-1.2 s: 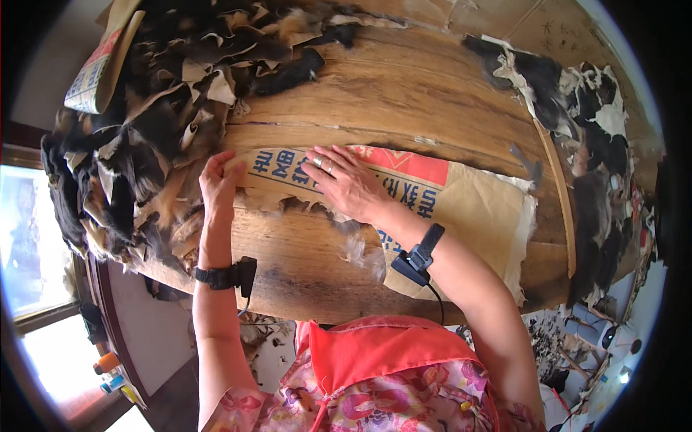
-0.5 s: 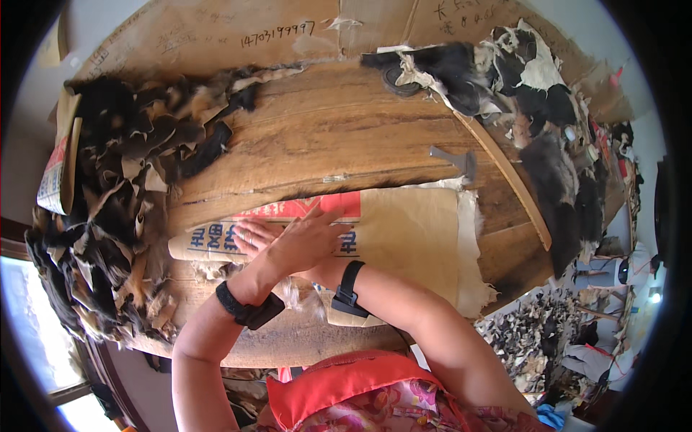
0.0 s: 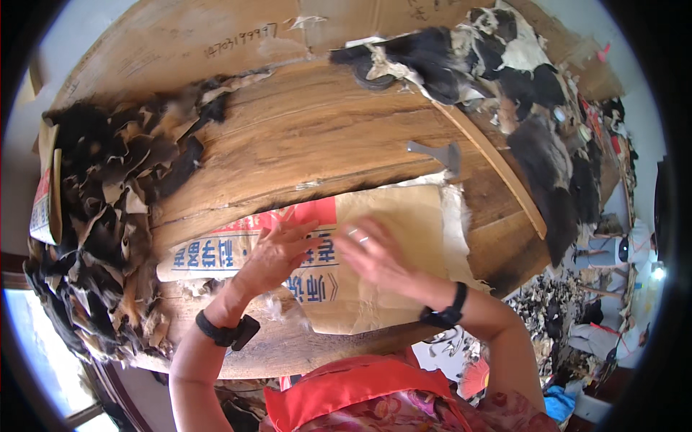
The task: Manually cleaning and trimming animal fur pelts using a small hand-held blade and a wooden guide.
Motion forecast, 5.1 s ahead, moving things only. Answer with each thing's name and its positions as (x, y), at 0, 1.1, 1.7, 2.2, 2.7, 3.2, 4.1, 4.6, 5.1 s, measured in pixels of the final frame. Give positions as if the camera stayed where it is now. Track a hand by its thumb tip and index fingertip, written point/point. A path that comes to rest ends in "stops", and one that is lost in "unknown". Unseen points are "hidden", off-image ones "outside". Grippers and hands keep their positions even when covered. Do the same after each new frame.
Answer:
brown paper pattern with red and blue print: (337, 261) (341, 266) (329, 264) (329, 264) (329, 264) (342, 268) (368, 255) stops
round slotted iron weight: (372, 73) (372, 73) (376, 80) (334, 113) (327, 224) stops
hand-held metal trimming blade: (438, 154) (438, 154) (438, 154) (438, 154) (438, 154) (438, 154) (437, 153) (423, 148) (419, 170)
left hand: (305, 259)/(320, 244) (311, 265)/(314, 234) (382, 99)/(357, 71) (340, 132)/(303, 88) (328, 246)/(304, 202) (298, 297)/(323, 285) (251, 303)/(266, 291) (338, 234)/(347, 222) (433, 189)/(398, 151)
right hand: (343, 265)/(334, 245) (373, 284)/(356, 261) (361, 289)/(347, 254) (362, 287)/(351, 251) (370, 255)/(370, 234) (443, 268)/(438, 257) (443, 140)/(438, 133) (422, 155)/(425, 144) (419, 176)/(411, 163)

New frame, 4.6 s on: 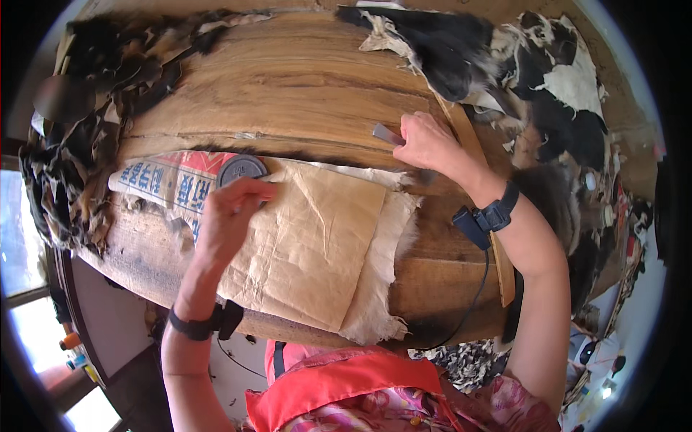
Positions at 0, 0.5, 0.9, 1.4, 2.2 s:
hand-held metal trimming blade: (394, 137) (342, 155) (280, 206) (290, 201) (286, 200)
left hand: (252, 196)/(266, 187) (369, 187)/(349, 128) (304, 183)/(297, 187) (313, 177)/(305, 180) (309, 170)/(303, 172)
right hand: (399, 147)/(408, 137) (358, 165)/(352, 146) (321, 150)/(324, 154) (322, 165)/(322, 165) (318, 164)/(314, 158)

